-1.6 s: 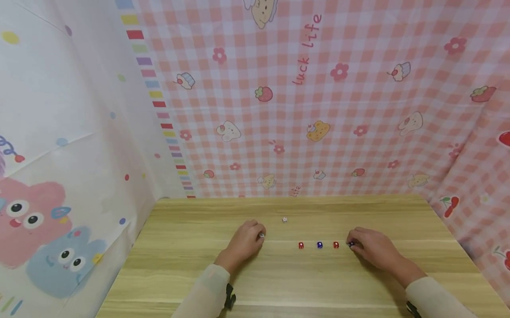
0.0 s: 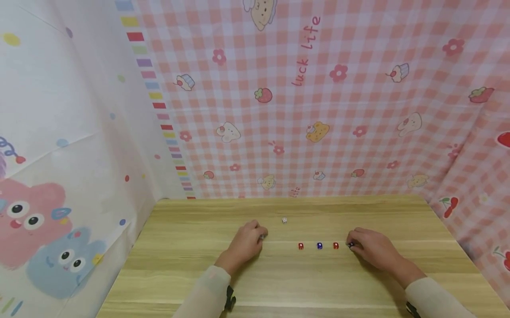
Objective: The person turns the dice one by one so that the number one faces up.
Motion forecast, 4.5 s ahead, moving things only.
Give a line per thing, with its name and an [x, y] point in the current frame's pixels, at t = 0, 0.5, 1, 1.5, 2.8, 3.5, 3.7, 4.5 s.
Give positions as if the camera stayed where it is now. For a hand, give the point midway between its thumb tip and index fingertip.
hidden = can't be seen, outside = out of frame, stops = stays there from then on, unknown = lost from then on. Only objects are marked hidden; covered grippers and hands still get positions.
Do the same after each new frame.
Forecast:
white die: [261, 237] [261, 237] [261, 237] [262, 237] [261, 238] [261, 237] [265, 238] [285, 246]
left hand: [262, 233] [259, 234] [258, 235] [260, 236] [260, 236] [261, 235] [265, 236] [284, 243]

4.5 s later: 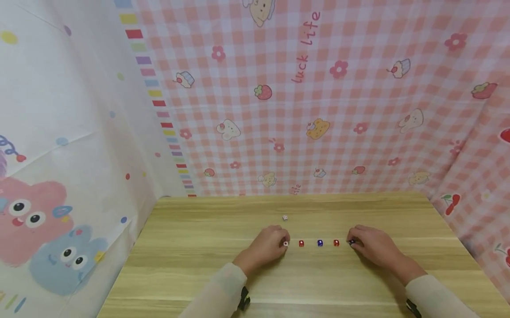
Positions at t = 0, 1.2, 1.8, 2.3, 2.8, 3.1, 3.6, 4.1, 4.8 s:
left hand: [284, 240] [281, 235] [277, 219] [282, 217] stops

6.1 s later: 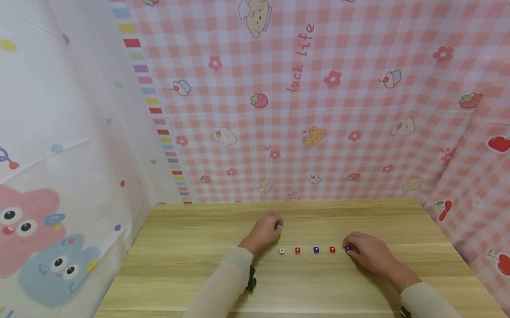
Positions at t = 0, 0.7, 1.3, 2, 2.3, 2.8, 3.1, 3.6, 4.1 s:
white die: [280, 226] [282, 227] [281, 227] [280, 227] [280, 227] [278, 228] [275, 231] [269, 245] [268, 250]
left hand: [278, 224] [280, 225] [279, 225] [279, 226] [279, 225] [277, 228] [274, 231] [267, 244] [267, 247]

